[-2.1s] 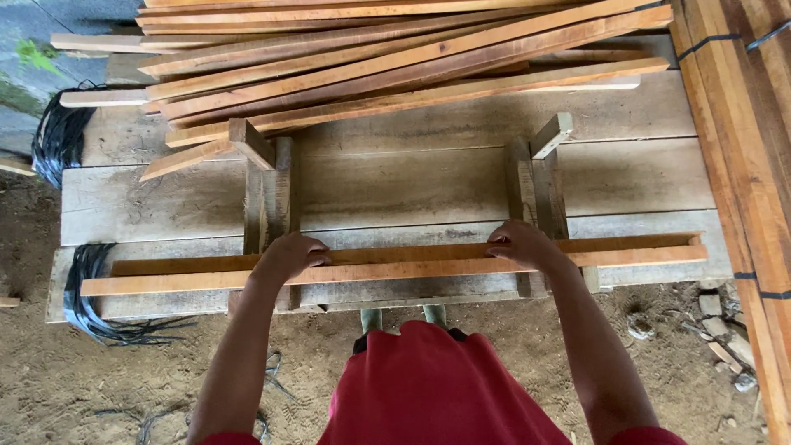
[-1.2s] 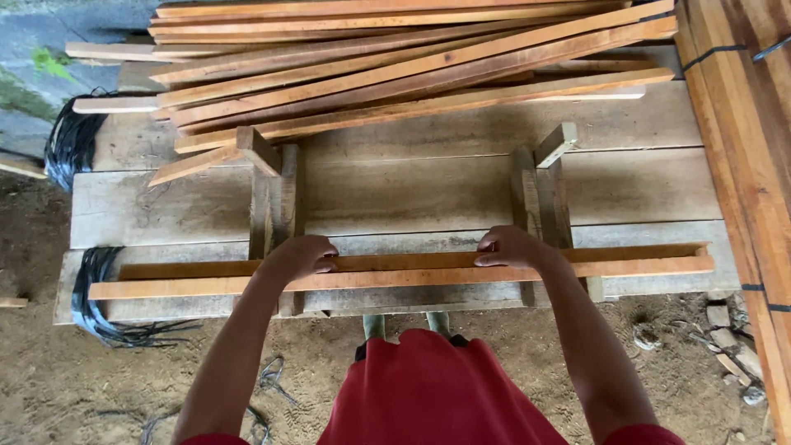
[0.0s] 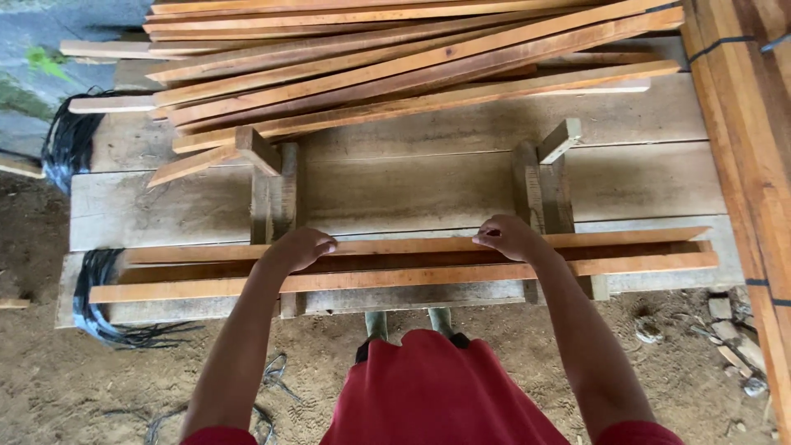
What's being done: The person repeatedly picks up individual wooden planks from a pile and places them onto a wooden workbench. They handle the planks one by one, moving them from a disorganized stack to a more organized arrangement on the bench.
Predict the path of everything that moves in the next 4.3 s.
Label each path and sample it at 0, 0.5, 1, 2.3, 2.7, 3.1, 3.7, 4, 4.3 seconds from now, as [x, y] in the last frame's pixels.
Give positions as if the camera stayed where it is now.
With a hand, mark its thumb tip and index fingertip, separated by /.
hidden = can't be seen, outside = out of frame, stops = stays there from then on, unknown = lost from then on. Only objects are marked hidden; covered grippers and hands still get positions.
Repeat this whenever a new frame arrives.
brown wooden plank: [415, 246] [413, 262] [415, 255] [440, 243] stops
orange wooden plank with a knot: [421, 59] [421, 59] [421, 59] [421, 59] [421, 59] [421, 59] [439, 62] [441, 79] [437, 76]
left hand: [331, 249]/[331, 245] [331, 260]/[334, 258] [355, 256]/[351, 256] [361, 227]/[350, 225] [355, 149]/[347, 147] [346, 118]/[337, 100] [348, 117]/[342, 97] [343, 124]/[336, 113] [335, 103]/[330, 91]
right hand: [478, 240]/[482, 236] [489, 261]/[484, 254] [483, 257]/[483, 249] [501, 223]/[515, 221] [511, 128]/[506, 100] [495, 100]/[489, 67] [484, 79]/[485, 57] [490, 84]/[496, 75] [496, 89]/[506, 77]

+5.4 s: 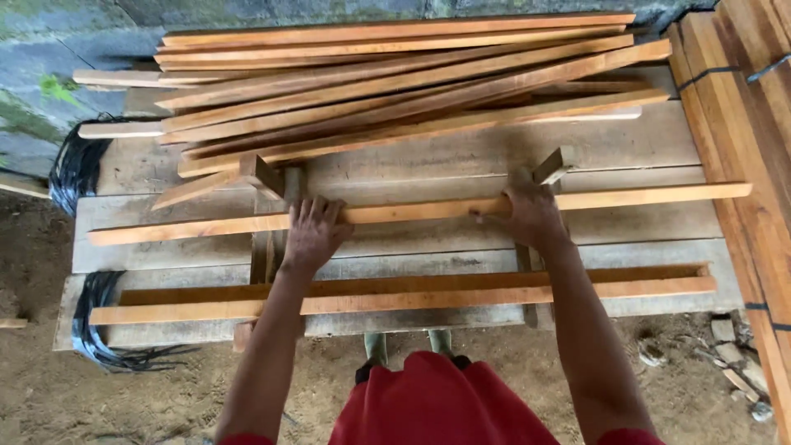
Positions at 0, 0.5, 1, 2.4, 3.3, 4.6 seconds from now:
orange wooden plank with a knot: [418, 210] [418, 244] [410, 271] [410, 273] [404, 263] [408, 264]
left hand: [353, 230]/[340, 207] [359, 258]/[340, 245] [345, 281]/[336, 268] [341, 281]/[337, 266] [341, 271]/[331, 262] [369, 273]/[350, 279]
right hand: [478, 216]/[502, 194] [483, 251]/[495, 229] [484, 279]/[486, 261] [489, 275]/[491, 264] [487, 268]/[493, 258] [446, 272]/[467, 274]

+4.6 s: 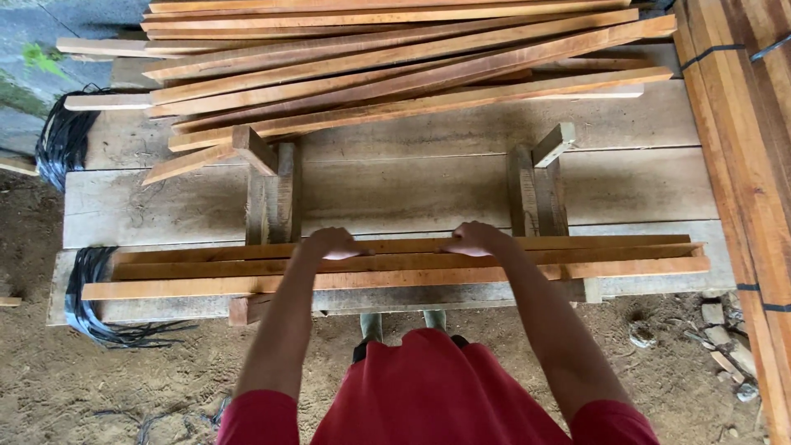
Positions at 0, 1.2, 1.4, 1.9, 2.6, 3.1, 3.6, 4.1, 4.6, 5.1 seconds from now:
orange wooden plank with a knot: [403, 245] [425, 223] stops
reddish-brown wooden plank: [413, 79] [413, 79] [413, 79] [413, 79] [413, 79] [407, 82] [406, 60] [417, 64] [448, 133] [432, 213]
left hand: [363, 252]/[344, 259] [349, 237]/[342, 238] [345, 234]/[341, 237] [352, 194]/[350, 194] [324, 120]/[320, 107] [325, 109]/[321, 102] [325, 89]/[310, 51] [321, 100]/[316, 72] [342, 159]/[339, 135] [349, 229]/[343, 207]
right hand: [441, 251]/[463, 254] [483, 221]/[504, 241] [483, 222]/[504, 242] [496, 159]/[512, 179] [499, 74]/[498, 46] [490, 78]/[495, 56] [513, 72]/[517, 52] [530, 66]/[529, 50] [526, 147]/[543, 114] [506, 225]/[512, 206]

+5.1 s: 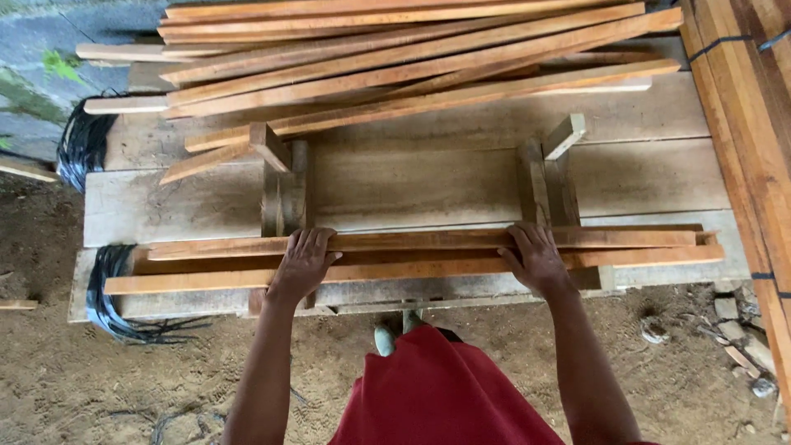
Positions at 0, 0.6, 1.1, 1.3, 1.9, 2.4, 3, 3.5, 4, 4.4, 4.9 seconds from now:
reddish-brown wooden plank: [421, 241] [425, 250] [418, 238] [418, 248] [415, 243] [422, 243] [423, 243] [429, 272] stops
left hand: [339, 255]/[333, 233] [345, 255]/[334, 246] [340, 253]/[316, 236] [340, 259]/[320, 248] [344, 277]/[316, 242] [389, 273]/[386, 237] [331, 270]/[330, 238] [338, 228]/[331, 233] [336, 234]/[332, 243] [342, 247]/[329, 249] [338, 185]/[329, 175]
right hand: [500, 250]/[506, 229] [497, 248]/[503, 236] [495, 241]/[508, 223] [490, 253]/[500, 232] [497, 267]/[521, 230] [443, 274]/[442, 233] [512, 268]/[513, 227] [500, 221]/[512, 223] [499, 227]/[513, 231] [495, 248]/[515, 243] [510, 173]/[516, 152]

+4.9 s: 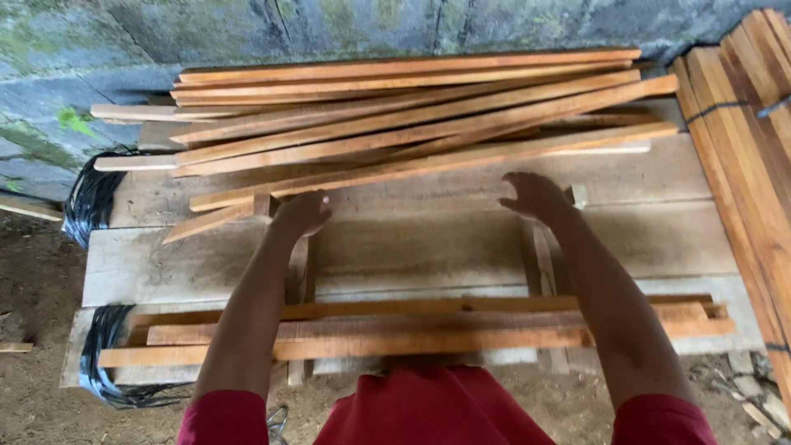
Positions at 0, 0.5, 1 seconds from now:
left hand: [333, 208]/[325, 198] [324, 158]/[323, 145] [336, 135]/[326, 117]
right hand: [498, 200]/[504, 179] [492, 138]/[491, 111] [477, 98]/[478, 76]

